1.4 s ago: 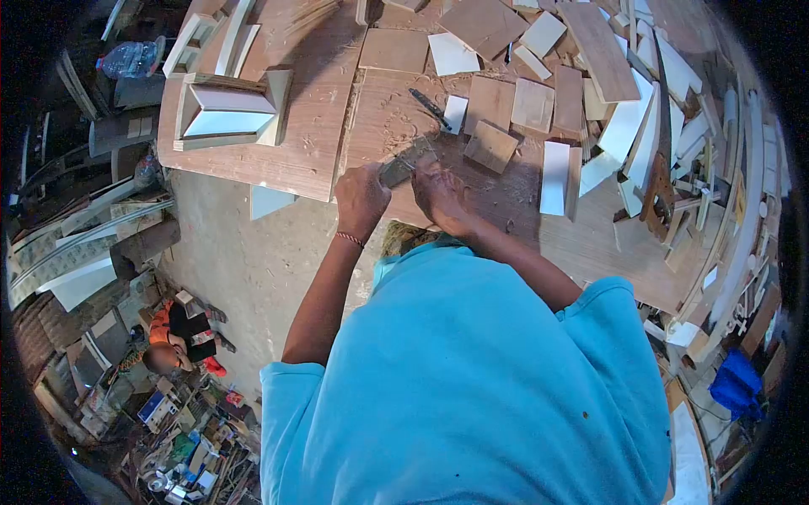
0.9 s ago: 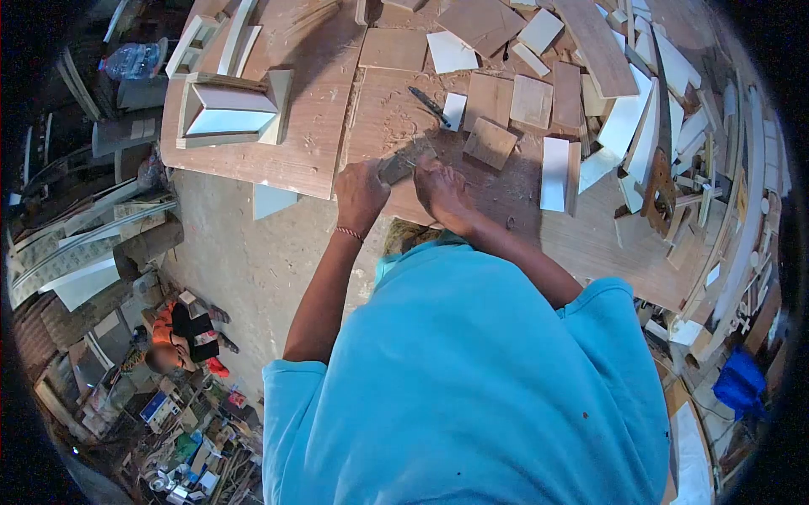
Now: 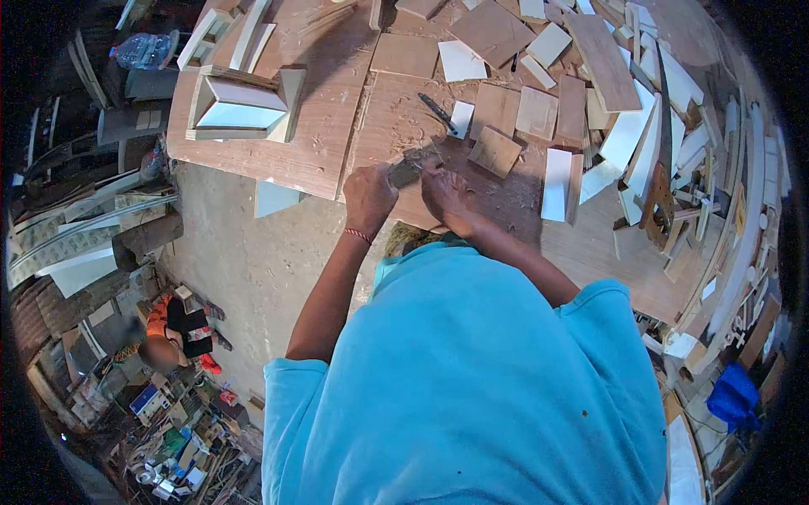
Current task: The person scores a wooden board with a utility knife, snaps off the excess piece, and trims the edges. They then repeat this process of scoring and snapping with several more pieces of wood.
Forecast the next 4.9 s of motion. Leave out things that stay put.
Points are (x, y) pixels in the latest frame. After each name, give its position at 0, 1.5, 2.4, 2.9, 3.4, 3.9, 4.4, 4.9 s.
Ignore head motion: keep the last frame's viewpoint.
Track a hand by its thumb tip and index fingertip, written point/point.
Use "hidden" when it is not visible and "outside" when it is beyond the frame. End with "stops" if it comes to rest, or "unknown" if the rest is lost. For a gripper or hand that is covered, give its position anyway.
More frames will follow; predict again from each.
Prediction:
square wooden board: (398, 175) (359, 207) (379, 220) (385, 203) (358, 195) (348, 175) (370, 176) (380, 173)
red utility knife: (423, 170) (430, 207) (444, 182) (445, 189) (433, 135) (422, 120) (414, 166) (414, 171)
left hand: (386, 181)/(386, 177) (401, 225)/(389, 194) (348, 212)/(345, 205) (344, 205)/(344, 201) (331, 186)/(328, 180) (322, 166)/(321, 160) (356, 171)/(350, 161) (374, 168)/(369, 164)
right hand: (429, 180)/(430, 172) (401, 190)/(409, 188) (412, 171)/(413, 168) (415, 160)/(413, 157) (409, 136)/(423, 128) (410, 131)/(419, 115) (408, 172)/(421, 164) (412, 180)/(428, 175)

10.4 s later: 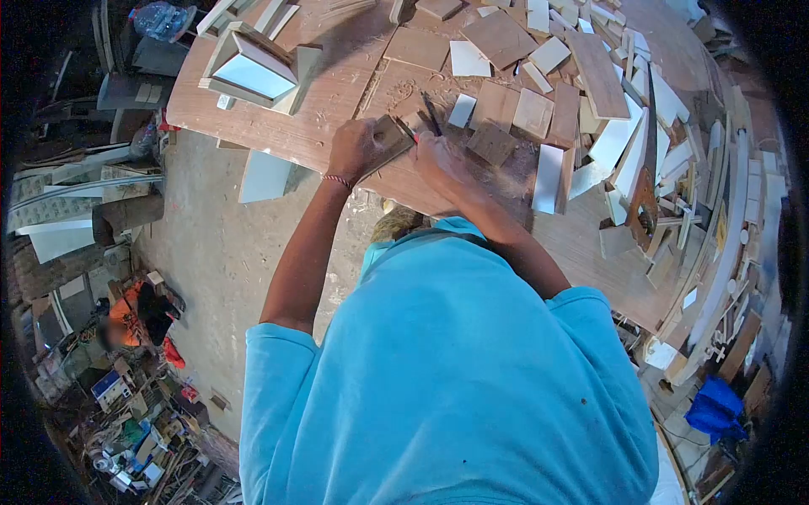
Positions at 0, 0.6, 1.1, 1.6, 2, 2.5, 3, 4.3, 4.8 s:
red utility knife: (416, 140) (412, 140) (413, 142) (415, 143) (411, 141) (414, 142) (432, 167) (413, 144) (431, 165)

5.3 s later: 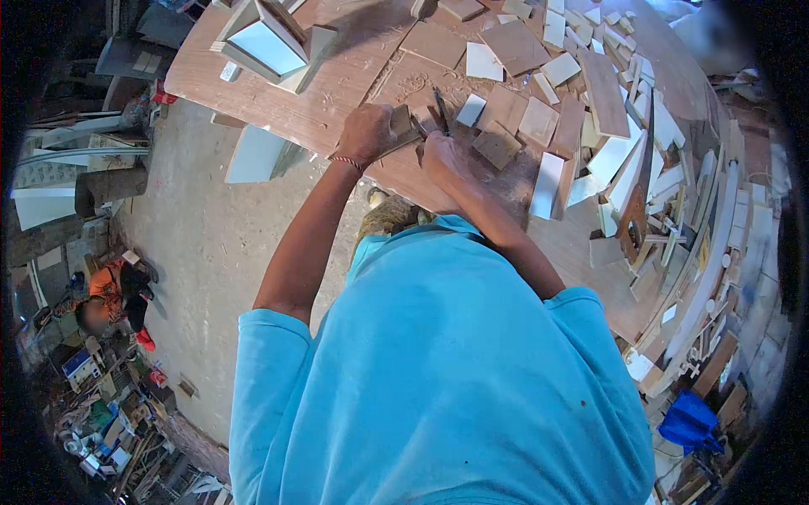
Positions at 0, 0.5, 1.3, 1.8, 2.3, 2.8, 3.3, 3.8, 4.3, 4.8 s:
right hand: (430, 148)/(431, 150) (425, 146)/(425, 144) (421, 144)/(423, 148) (426, 141)/(435, 139) (426, 151)/(430, 151) (429, 131)/(431, 136) (426, 152)/(429, 151) (430, 147)/(434, 145) (431, 137)/(427, 149) (427, 154)/(429, 147)

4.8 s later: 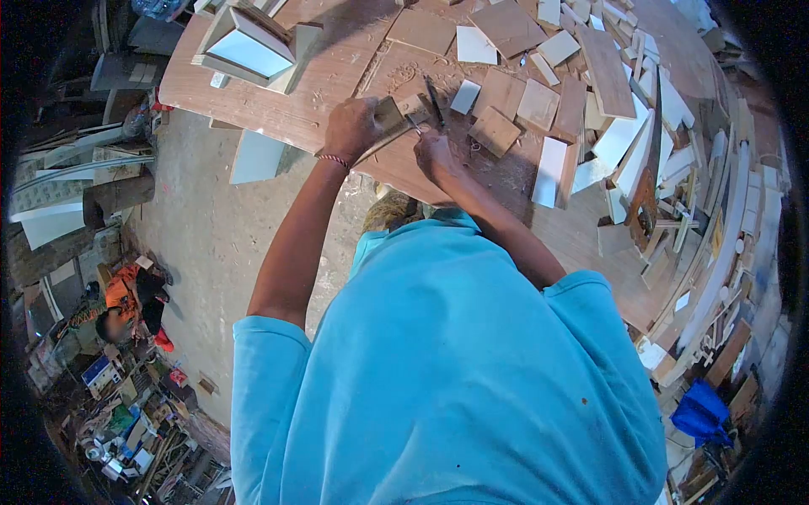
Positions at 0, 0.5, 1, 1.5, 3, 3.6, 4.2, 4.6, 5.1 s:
square wooden board: (386, 122) (388, 123) (387, 124) (386, 123) (389, 160) (393, 157) (378, 152) (369, 151) (373, 125)
red utility knife: (417, 130) (414, 130) (414, 130) (414, 129) (455, 144) (452, 140) (446, 146) (440, 142) (435, 134)
left hand: (379, 117)/(374, 111) (379, 119)/(374, 113) (380, 121)/(374, 113) (379, 117)/(376, 110) (372, 137)/(373, 130) (362, 148)/(367, 142) (354, 144)/(356, 137) (356, 135)/(354, 130) (363, 113)/(359, 107)
right hand: (421, 146)/(423, 139) (416, 141)/(421, 142) (416, 140)/(421, 138) (417, 140)/(421, 139) (428, 124)/(435, 129) (434, 123)/(443, 131) (431, 128)/(439, 131) (422, 128)/(425, 131) (421, 134)/(432, 128)

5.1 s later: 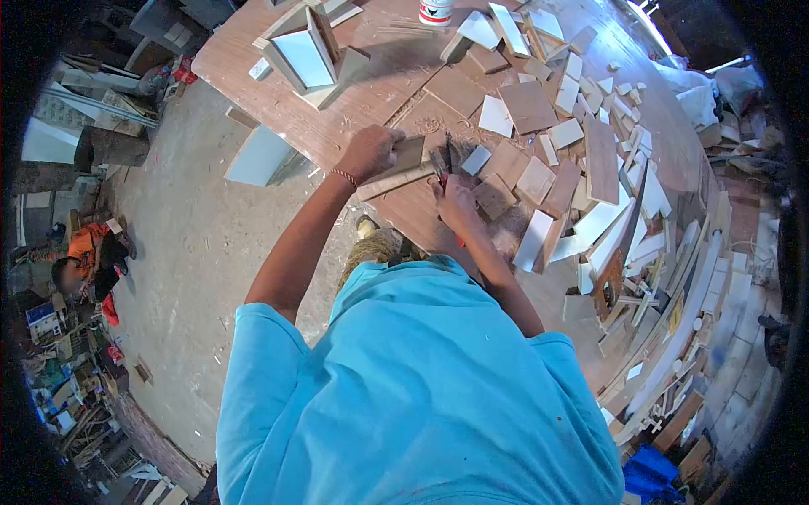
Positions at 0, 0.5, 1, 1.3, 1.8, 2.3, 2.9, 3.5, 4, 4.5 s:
square wooden board: (398, 164) (401, 163) (403, 163) (404, 165) (403, 165) (403, 165) (403, 164) (397, 186) (404, 166) (398, 168)
red utility knife: (445, 187) (430, 182) (431, 180) (431, 181) (430, 180) (429, 181) (430, 181) (456, 185) (466, 184) (467, 184)
left hand: (393, 151)/(391, 144) (392, 156)/(400, 148) (396, 156)/(399, 150) (399, 157)/(398, 153) (394, 159)/(400, 151) (398, 157)/(397, 152) (394, 156)/(395, 150) (404, 169)/(398, 164) (373, 185)/(377, 172) (366, 184)/(369, 171)
right hand: (435, 183)/(444, 181) (434, 185)/(439, 185) (432, 181)/(435, 185) (436, 179)/(427, 186) (428, 191)/(430, 192) (425, 189)/(424, 194) (426, 189)/(429, 192) (438, 185)/(446, 179) (453, 172)/(455, 173) (449, 180)/(455, 173)

